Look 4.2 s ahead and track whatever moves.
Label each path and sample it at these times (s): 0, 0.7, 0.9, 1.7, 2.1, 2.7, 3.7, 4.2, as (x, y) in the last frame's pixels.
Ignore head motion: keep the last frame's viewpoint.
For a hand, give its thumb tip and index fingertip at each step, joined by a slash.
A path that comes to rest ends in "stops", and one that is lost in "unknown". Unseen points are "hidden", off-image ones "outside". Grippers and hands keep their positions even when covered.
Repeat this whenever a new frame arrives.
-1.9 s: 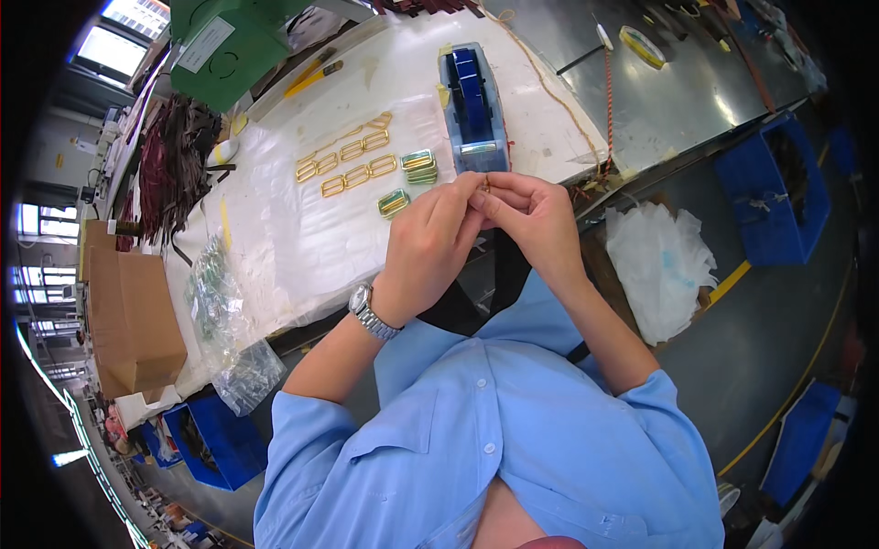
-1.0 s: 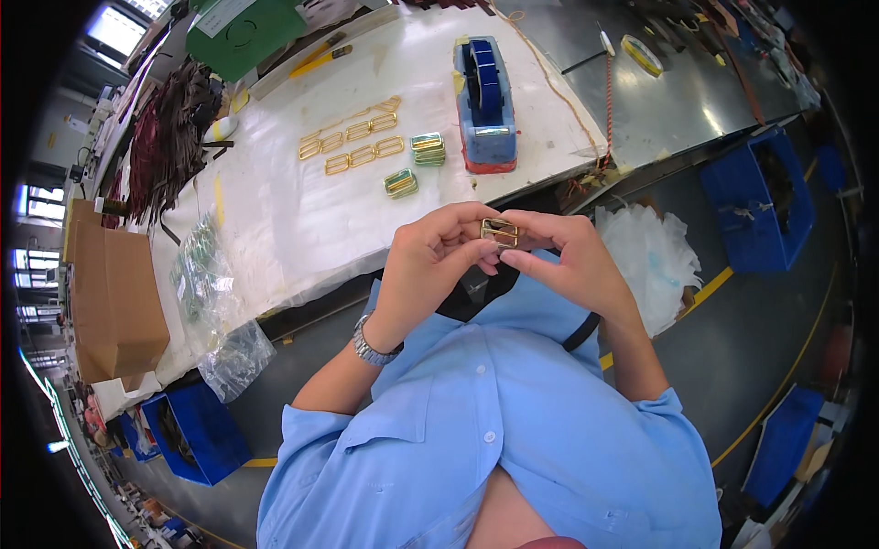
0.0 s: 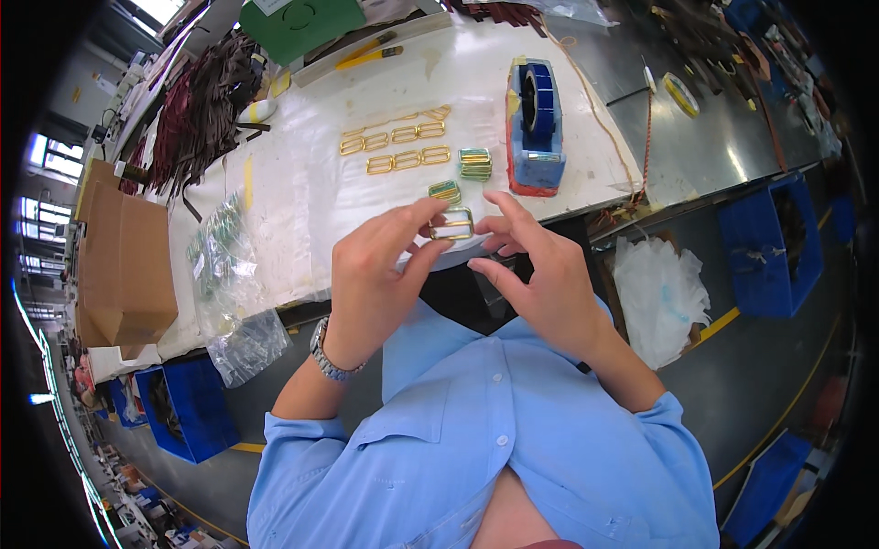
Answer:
gold metal slider buckle: (452, 224) (444, 189) stops
gold metal slider buckle: (380, 165) (380, 165) (380, 165) (380, 165) hidden hidden (521, 257) (523, 253)
clear blue-tinted tape strip: hidden hidden hidden (542, 231) (533, 229) (534, 236) (532, 208) (530, 210)
left hand: (441, 247)/(445, 212) (436, 206)/(434, 179) (437, 202)/(437, 171) (544, 115)/(551, 75) (519, 93)/(520, 57) (371, 169)/(372, 162) (523, 247)/(528, 250) (525, 246)/(526, 250)
right hand: (477, 271)/(487, 199) (507, 262)/(503, 232) (585, 156)/(583, 147) (548, 251)/(544, 254) (531, 254)/(530, 257) (535, 264)/(527, 266) (533, 276)/(519, 259) (526, 270)/(515, 253)

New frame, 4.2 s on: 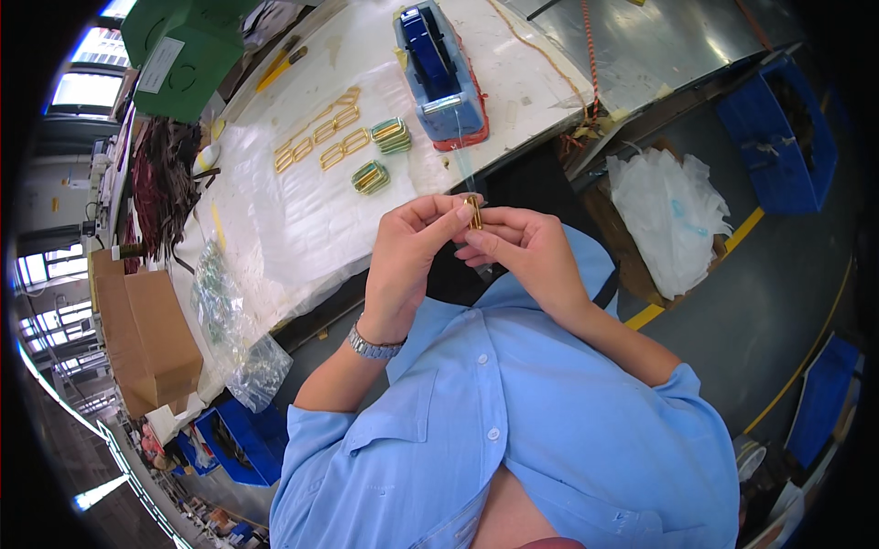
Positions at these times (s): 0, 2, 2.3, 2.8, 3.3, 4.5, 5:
gold metal slider buckle: (474, 213) (472, 199) (467, 192) (459, 183) (459, 165) (456, 198) (460, 174)
left hand: (466, 206)/(473, 209) (468, 176)/(483, 202) (458, 227)/(456, 209) (458, 199)/(463, 183) (462, 155)/(461, 170) (457, 217)/(454, 207) (452, 179)/(461, 179)
right hand: (475, 232)/(464, 215) (469, 224)/(467, 178) (471, 211)/(464, 181) (467, 203)/(458, 186) (467, 195)/(459, 171) (468, 207)/(451, 174) (467, 203)/(453, 172)

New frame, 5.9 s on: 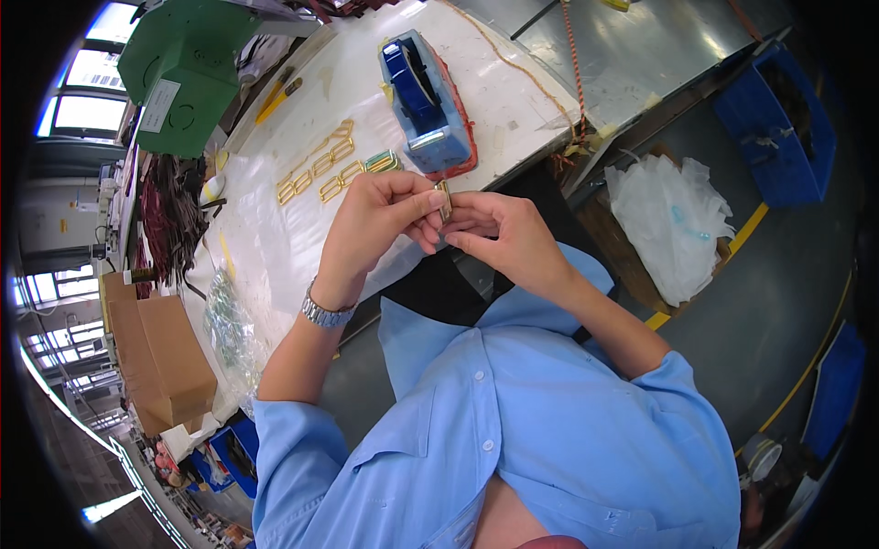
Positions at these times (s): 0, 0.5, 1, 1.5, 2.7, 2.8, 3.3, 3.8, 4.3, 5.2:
gold metal slider buckle: (442, 200) (443, 199) (445, 193) (447, 184) hidden hidden (457, 246) (436, 273) (425, 275) (363, 208)
left hand: (439, 192)/(441, 204) (439, 180)/(433, 200) (444, 175)/(435, 199) (425, 204)/(427, 195) (440, 195)/(432, 156) (446, 186)/(440, 149) (447, 264)/(443, 231) (429, 288)/(423, 256) (418, 285)/(405, 263) (362, 212)/(348, 189)
right hand: (454, 235)/(439, 204) (442, 224)/(440, 171) (441, 216)/(441, 168) (441, 207)/(446, 168) (437, 171)/(434, 171) (443, 164)/(439, 167) (463, 234)/(451, 243) (439, 256)/(444, 270) (421, 259)/(435, 279) (455, 120)/(464, 117)

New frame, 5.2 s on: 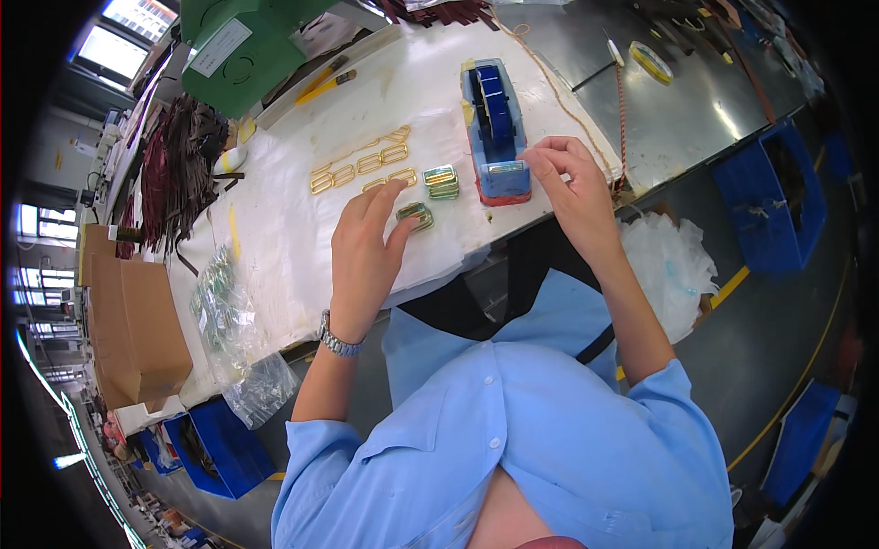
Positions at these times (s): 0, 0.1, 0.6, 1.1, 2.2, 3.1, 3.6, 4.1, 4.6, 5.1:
gold metal slider buckle: (375, 185) hidden hidden hidden hidden (495, 269) (508, 256) (505, 256) (510, 256) (503, 249)
clear blue-tinted tape strip: hidden hidden (502, 210) (510, 235) (509, 228) (502, 221) (503, 214) (501, 216) (507, 218) (503, 210)
left hand: (412, 218)/(404, 192) (422, 198)/(416, 167) (500, 116)/(502, 78) (510, 97)/(502, 69) (380, 192)/(378, 184) (481, 261)/(487, 260) (502, 247)/(507, 251) (501, 247)/(505, 250) (504, 249)/(513, 246) (492, 242)/(503, 246)
right hand: (529, 154)/(529, 152) (510, 155)/(514, 157) (507, 225)/(509, 228) (511, 275)/(512, 277) (515, 265)/(508, 271) (516, 270)/(507, 269) (516, 273)/(505, 267) (526, 259)/(501, 264) (527, 262)/(505, 267) (506, 274)/(518, 249)

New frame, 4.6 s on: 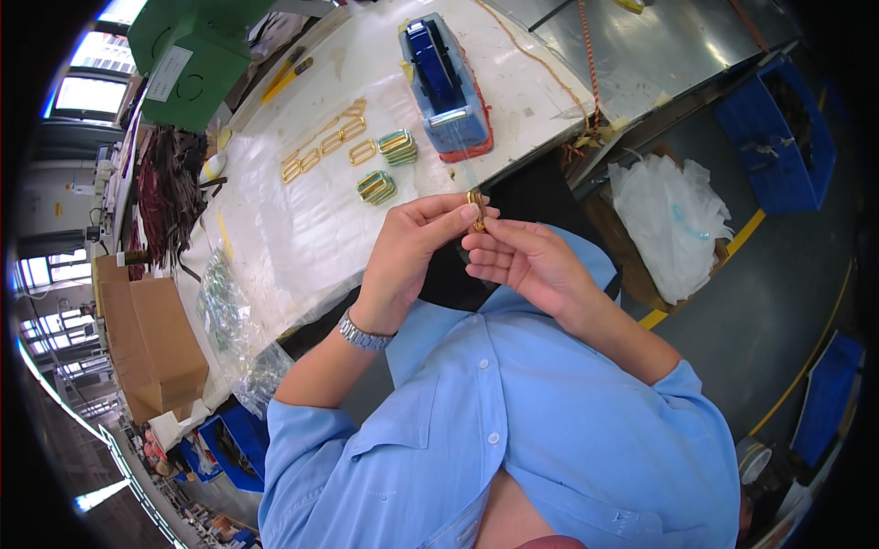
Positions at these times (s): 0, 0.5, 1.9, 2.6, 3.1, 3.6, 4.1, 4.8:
gold metal slider buckle: (477, 211) (471, 205) (465, 174) (456, 154) (457, 156) (462, 174) (459, 173) (461, 148)
clear blue-tinted tape strip: (468, 172) (465, 165) hidden hidden hidden (455, 142) hidden hidden
left hand: (468, 204)/(482, 200) (454, 199)/(471, 203) (461, 195)/(461, 180) (448, 147)/(455, 162) (449, 141)/(456, 161) (451, 158)/(453, 185) (456, 153)/(445, 180) (455, 192)/(448, 148)
right hand: (497, 216)/(475, 224) (480, 232)/(492, 204) (469, 185)/(456, 180) (460, 175)/(450, 148) (459, 165)/(446, 147) (458, 187)/(448, 176) (456, 187)/(452, 155) (450, 158)/(452, 156)

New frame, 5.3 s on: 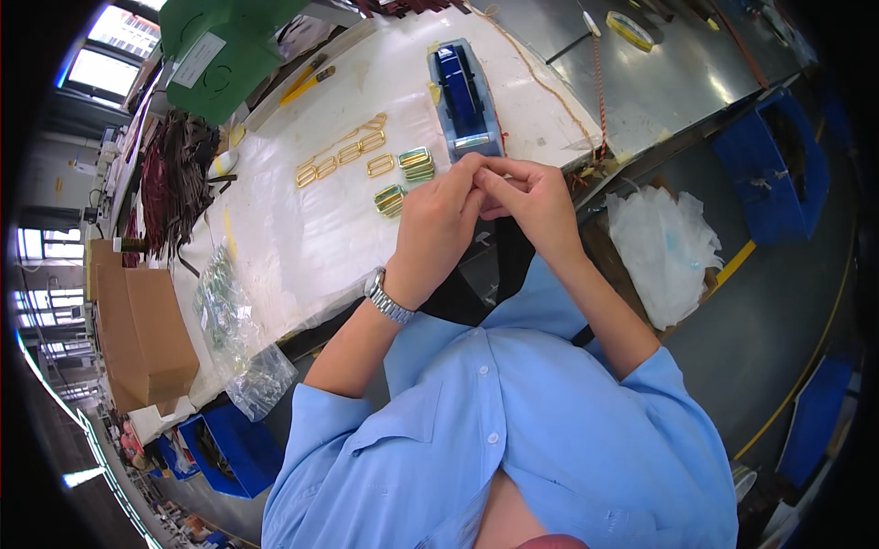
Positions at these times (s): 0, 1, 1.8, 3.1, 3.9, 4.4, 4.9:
gold metal slider buckle: (476, 207) (470, 268) (391, 200) stops
gold metal slider buckle: (380, 165) (380, 165) (380, 165) (380, 165) (401, 195) (476, 252) (481, 247)
clear blue-tinted tape strip: hidden hidden hidden (483, 222) (485, 226) (478, 210) (476, 201)
left hand: (481, 191)/(484, 164) (465, 281)/(465, 253) (394, 213)/(381, 195) (394, 95)/(391, 85) (385, 201)/(391, 199) (465, 251)/(474, 247) (471, 244)/(481, 242)
right hand: (479, 172)/(471, 167) (484, 284)/(470, 251) (519, 156)/(522, 134) (487, 256)/(490, 258) (491, 263)/(480, 261) (493, 264)/(476, 250) (501, 250)/(477, 250)

